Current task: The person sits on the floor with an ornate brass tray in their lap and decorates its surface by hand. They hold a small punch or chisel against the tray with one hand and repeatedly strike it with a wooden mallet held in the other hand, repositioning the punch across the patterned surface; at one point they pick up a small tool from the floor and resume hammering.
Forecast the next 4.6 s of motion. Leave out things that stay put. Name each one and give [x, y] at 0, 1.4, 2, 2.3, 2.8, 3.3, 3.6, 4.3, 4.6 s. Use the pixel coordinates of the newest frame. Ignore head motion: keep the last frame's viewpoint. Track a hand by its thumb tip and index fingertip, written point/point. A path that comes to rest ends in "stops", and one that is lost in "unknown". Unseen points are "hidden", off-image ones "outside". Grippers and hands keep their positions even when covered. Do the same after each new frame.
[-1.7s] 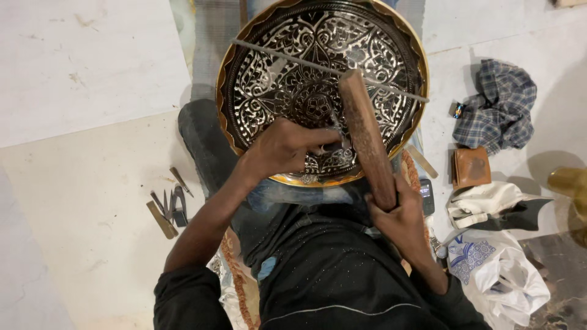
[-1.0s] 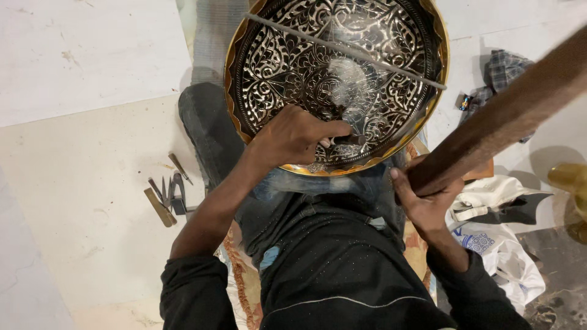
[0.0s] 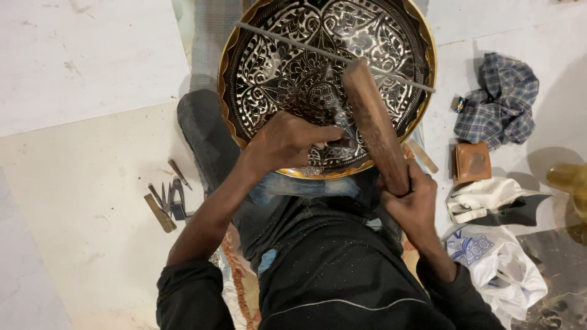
wooden mallet stick: [376, 126] [430, 125] [414, 114] [452, 129] [405, 124] [370, 131] [397, 146] [373, 157] [374, 157]
left hand: [310, 142]/[338, 135] [311, 142]/[341, 128] [302, 139]/[339, 129] [305, 140]/[340, 126] [302, 141]/[342, 127] [305, 134]/[344, 126] [305, 133]/[344, 129] [304, 136]/[344, 132] [299, 131]/[350, 133]
right hand: [383, 190]/[388, 177] [390, 165]/[414, 161] [394, 168]/[406, 161] [393, 160]/[403, 164] [385, 169]/[396, 168] [385, 187]/[392, 172] [387, 181]/[402, 172] [386, 187]/[397, 179] [388, 197]/[396, 184]

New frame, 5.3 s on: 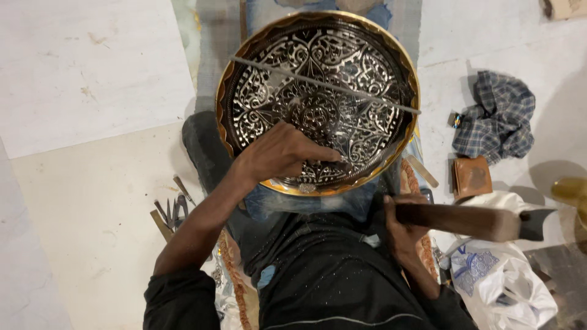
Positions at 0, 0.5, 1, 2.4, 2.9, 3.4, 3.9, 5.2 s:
wooden mallet stick: [456, 220] [397, 180] [307, 220] [362, 136] [339, 109] [320, 131] [315, 141] [324, 88]
small metal chisel: [338, 164] [325, 156] [265, 138] [320, 154] [321, 157] [319, 160] hidden [325, 153]
left hand: [301, 156]/[337, 156] [298, 147]/[332, 146] [282, 153]/[275, 130] [302, 159]/[323, 140] [301, 164]/[323, 142] [303, 160]/[320, 147] [303, 164]/[320, 149] [303, 165]/[323, 147]
right hand: [392, 201]/[400, 203] [379, 204]/[387, 197] [317, 290]/[299, 240] [361, 200]/[373, 172] [384, 185]/[386, 141] [402, 184]/[386, 141] [390, 187]/[389, 154] [387, 166]/[395, 140]

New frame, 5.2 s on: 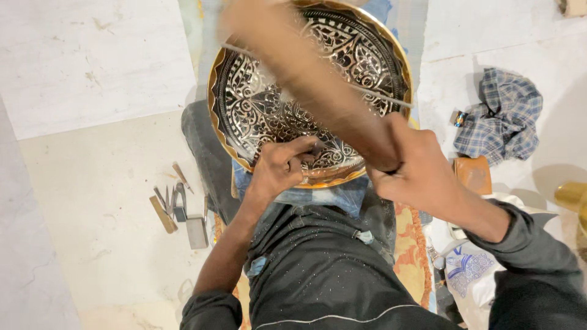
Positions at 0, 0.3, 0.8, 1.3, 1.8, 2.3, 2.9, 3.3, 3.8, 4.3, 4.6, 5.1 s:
wooden mallet stick: [312, 81] [309, 95] [309, 97] [313, 119] [308, 95] [324, 69] [296, 86] [291, 120] [292, 101] [301, 112] [309, 110] [295, 127]
right hand: [374, 163]/[382, 136] [375, 170]/[388, 142] [377, 171]/[386, 146] [382, 180]/[382, 149] [371, 165]/[370, 131] [378, 158]/[392, 131] [377, 162]/[379, 134] [371, 173]/[376, 140] [375, 172]/[377, 139] [371, 181]/[363, 146] [367, 179]/[362, 144] [374, 184]/[375, 155]

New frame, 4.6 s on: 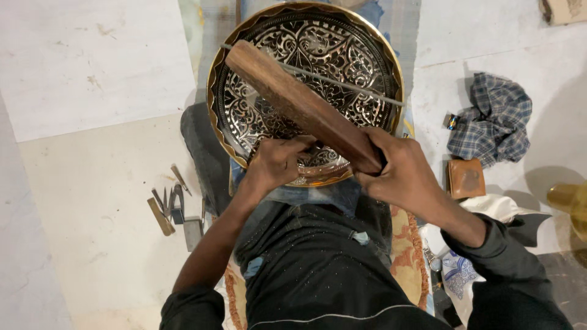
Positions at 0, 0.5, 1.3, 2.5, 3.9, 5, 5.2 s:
wooden mallet stick: [305, 107] [292, 124] [301, 99] [298, 124] [377, 117] [373, 152] [366, 140]
small metal chisel: [315, 145] [315, 145] [316, 146] hidden [320, 152] [278, 127] [297, 138]
left hand: [292, 152]/[312, 137] [290, 152]/[312, 140] [292, 154]/[314, 137] [293, 154]/[313, 140] [316, 172]/[323, 149] [282, 136]/[286, 117] [288, 144]/[301, 123]
right hand: [360, 173]/[355, 140] [368, 179]/[368, 150] [368, 172]/[372, 144] [368, 184]/[374, 155] [366, 178]/[387, 170] [347, 205]/[364, 194] [342, 200]/[361, 186]

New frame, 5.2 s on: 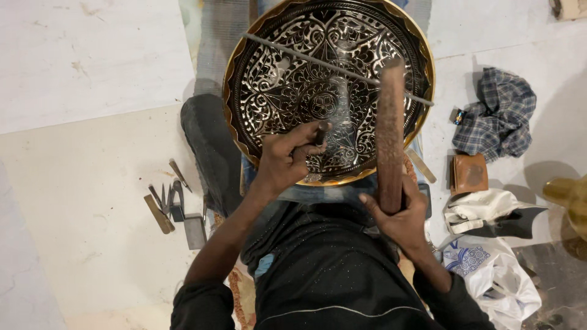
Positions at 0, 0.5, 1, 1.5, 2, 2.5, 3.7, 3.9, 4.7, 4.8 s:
wooden mallet stick: [390, 136] [330, 106] [316, 115] [311, 126] [309, 121] [312, 115] [312, 131] [332, 71] [310, 135] [307, 119]
left hand: [310, 140]/[327, 118] [300, 153]/[318, 128] [299, 150]/[315, 129] [301, 151]/[318, 140] [301, 155]/[318, 134] [302, 156]/[318, 135] [301, 151]/[317, 133] [303, 160]/[316, 131] [303, 156]/[317, 146] [302, 158]/[317, 137]
right hand: [364, 197]/[384, 184] [378, 179]/[380, 144] [395, 181]/[396, 148] [394, 185]/[400, 158] [388, 183]/[388, 145] [390, 174]/[388, 142] [401, 166]/[404, 138] [392, 160]/[401, 129] [403, 172]/[405, 147] [396, 175]/[395, 136]

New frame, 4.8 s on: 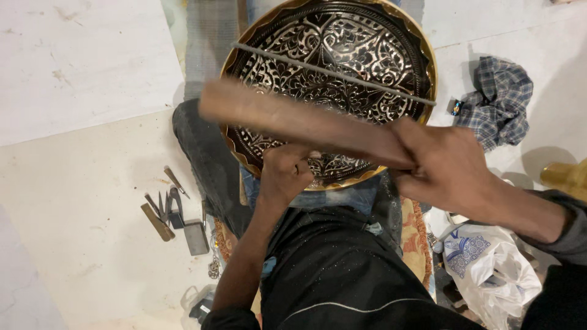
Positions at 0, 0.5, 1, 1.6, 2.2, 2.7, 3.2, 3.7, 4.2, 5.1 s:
wooden mallet stick: [307, 124] [309, 129] [372, 74] [323, 106] [340, 82] [336, 98] [331, 102] [316, 101] [319, 116] [338, 76]
small metal chisel: hidden hidden [326, 143] [326, 142] [328, 141] [306, 140] [325, 138] [321, 139] [316, 141] [284, 141]
left hand: [303, 161]/[317, 139] [299, 155]/[314, 141] [305, 163]/[319, 134] [306, 159]/[319, 133] [308, 165]/[324, 136] [302, 140]/[314, 130] [303, 147]/[321, 127] [299, 153]/[316, 125] [301, 153]/[314, 127] [293, 140]/[290, 132]
right hand: [401, 177]/[398, 138] [402, 175]/[404, 145] [398, 161]/[414, 129] [397, 171]/[406, 137] [394, 164]/[400, 135] [380, 169]/[392, 143] [376, 172]/[381, 137] [397, 168]/[405, 138] [402, 174]/[411, 145] [355, 163]/[364, 132]

